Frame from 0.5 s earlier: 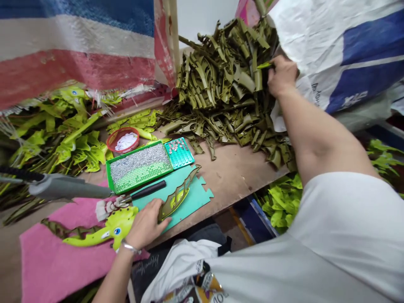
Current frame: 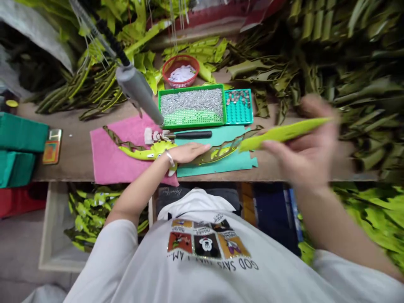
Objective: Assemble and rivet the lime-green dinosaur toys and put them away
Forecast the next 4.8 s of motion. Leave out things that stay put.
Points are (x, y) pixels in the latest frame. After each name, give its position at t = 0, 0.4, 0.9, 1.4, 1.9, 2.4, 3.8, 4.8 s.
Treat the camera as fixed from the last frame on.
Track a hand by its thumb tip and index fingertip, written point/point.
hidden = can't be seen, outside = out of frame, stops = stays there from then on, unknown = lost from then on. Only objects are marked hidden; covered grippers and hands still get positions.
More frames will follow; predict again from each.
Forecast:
lime-green dinosaur toy bow: (162, 151) (158, 153) (160, 152) (159, 152) (158, 152) (159, 150) (160, 142) (181, 158)
curved lime-green cover piece: (284, 133) (222, 154) (208, 162) (207, 161) (215, 155) (216, 154) (237, 153) (233, 156)
left hand: (212, 147)/(206, 159) (210, 164)/(205, 161) (212, 143)/(210, 157) (214, 150)/(208, 161) (209, 166)/(203, 159) (209, 165)/(205, 158) (197, 152)/(211, 128) (162, 160)/(170, 146)
right hand: (249, 149)/(271, 122) (222, 152)/(244, 136) (216, 162)/(211, 156) (213, 161)/(209, 157) (236, 146)/(238, 144) (233, 145)/(235, 147) (204, 155)/(197, 146) (216, 162)/(212, 152)

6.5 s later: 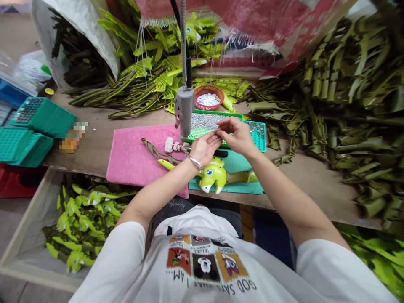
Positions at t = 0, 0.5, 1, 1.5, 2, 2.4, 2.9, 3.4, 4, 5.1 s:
left hand: (212, 134)/(217, 130) (190, 167)/(198, 163) (192, 175)/(201, 171) (193, 180)/(200, 174) (186, 180)/(193, 174) (188, 181)/(196, 176) (191, 187)/(190, 179) (184, 183)/(190, 178) (183, 183)/(193, 178) (175, 175)/(173, 169)
right hand: (217, 133)/(217, 126) (223, 166)/(225, 162) (220, 172)/(217, 168) (205, 181)/(205, 176) (203, 172)/(203, 168) (200, 184)/(196, 181) (210, 190)/(210, 188) (209, 190)/(206, 188) (202, 191)/(201, 183) (195, 164)/(194, 160)

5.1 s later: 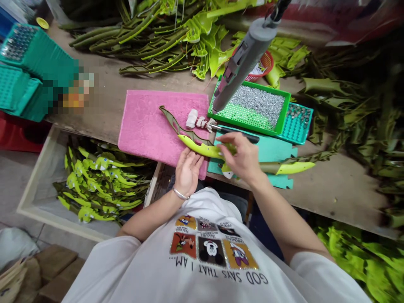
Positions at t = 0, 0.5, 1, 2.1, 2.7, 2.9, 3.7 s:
lime-green dinosaur toy bow: (223, 154) (223, 154) (233, 156) stops
gray electric screwdriver: (243, 64) (269, 93) (329, 161) hidden hidden hidden (350, 213)
left hand: (195, 153)/(192, 146) (220, 175)/(208, 162) (234, 176)/(228, 146) (232, 171)/(225, 170) (230, 169)/(226, 170) (232, 170)/(226, 171) (201, 153)/(183, 143)

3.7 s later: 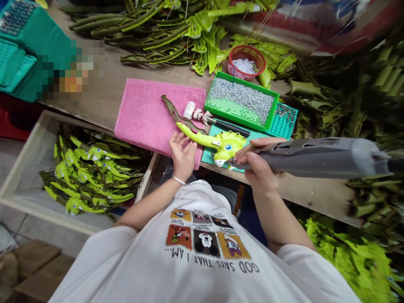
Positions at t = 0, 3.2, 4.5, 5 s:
lime-green dinosaur toy bow: (228, 147) (229, 149) (216, 151) (221, 153)
gray electric screwdriver: (309, 158) (331, 133) (249, 116) (237, 108)
left hand: (196, 142)/(179, 132) (209, 134)/(189, 135) (211, 140)/(191, 137) (211, 140)/(191, 137)
right hand: (249, 154)/(254, 145) (275, 126)/(276, 127) (209, 126)/(212, 123) (200, 126)/(204, 124)

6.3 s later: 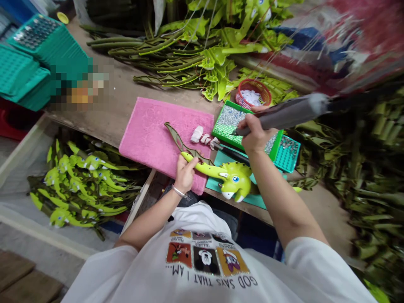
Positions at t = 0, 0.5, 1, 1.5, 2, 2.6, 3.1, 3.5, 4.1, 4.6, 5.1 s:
lime-green dinosaur toy bow: (235, 179) (228, 178) (233, 178) (225, 174) (224, 173) (219, 172) (222, 173) (218, 172) (203, 165) (194, 157) (193, 160)
curved lime-green cover piece: (297, 189) (297, 189) (297, 189) (297, 189) (297, 189) (297, 189) hidden hidden (258, 192) (245, 178) (238, 179)
gray electric screwdriver: (287, 114) (260, 122) (233, 130) (321, 124) (307, 126) (381, 173) (303, 203) (313, 171) (325, 132) (318, 130) (377, 148)
left hand: (200, 156)/(191, 156) (200, 157)/(192, 158) (201, 157)/(192, 155) (189, 149)/(173, 141) (227, 201)/(237, 159) (215, 193)/(229, 161) (216, 192)/(230, 162) (215, 194)/(228, 163) (217, 194)/(223, 165) (219, 178)/(225, 164) (230, 181)/(227, 160)

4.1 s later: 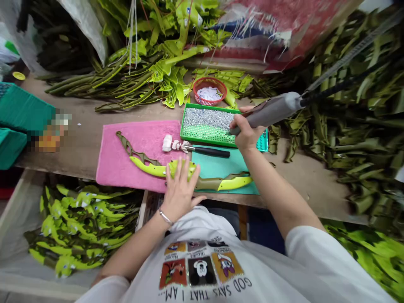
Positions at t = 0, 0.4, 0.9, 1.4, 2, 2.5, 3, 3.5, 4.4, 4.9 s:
lime-green dinosaur toy bow: (181, 172) (172, 167) (173, 169) (175, 169) (175, 169) (175, 170) (173, 169) (173, 169) stops
curved lime-green cover piece: (235, 183) (225, 172) (221, 174) stops
gray electric screwdriver: (268, 112) (264, 112) (299, 117) (274, 159) (264, 159) (235, 156) (279, 115) (271, 112) (293, 176) (270, 176)
left hand: (203, 196)/(199, 166) (201, 180)/(203, 165) (213, 179)/(205, 160) (215, 179)/(205, 160) (215, 178)/(206, 160) (211, 177)/(206, 161) (214, 178)/(205, 161) (214, 178)/(205, 161) (218, 180)/(205, 161) (215, 177)/(206, 162)
right hand: (235, 114)/(239, 114) (233, 113)/(237, 116) (242, 124)/(246, 122) (226, 161)/(231, 153) (223, 162)/(228, 155) (201, 176)/(209, 170) (243, 116)/(247, 114) (238, 116)/(242, 118) (239, 169)/(243, 166) (220, 175)/(225, 171)

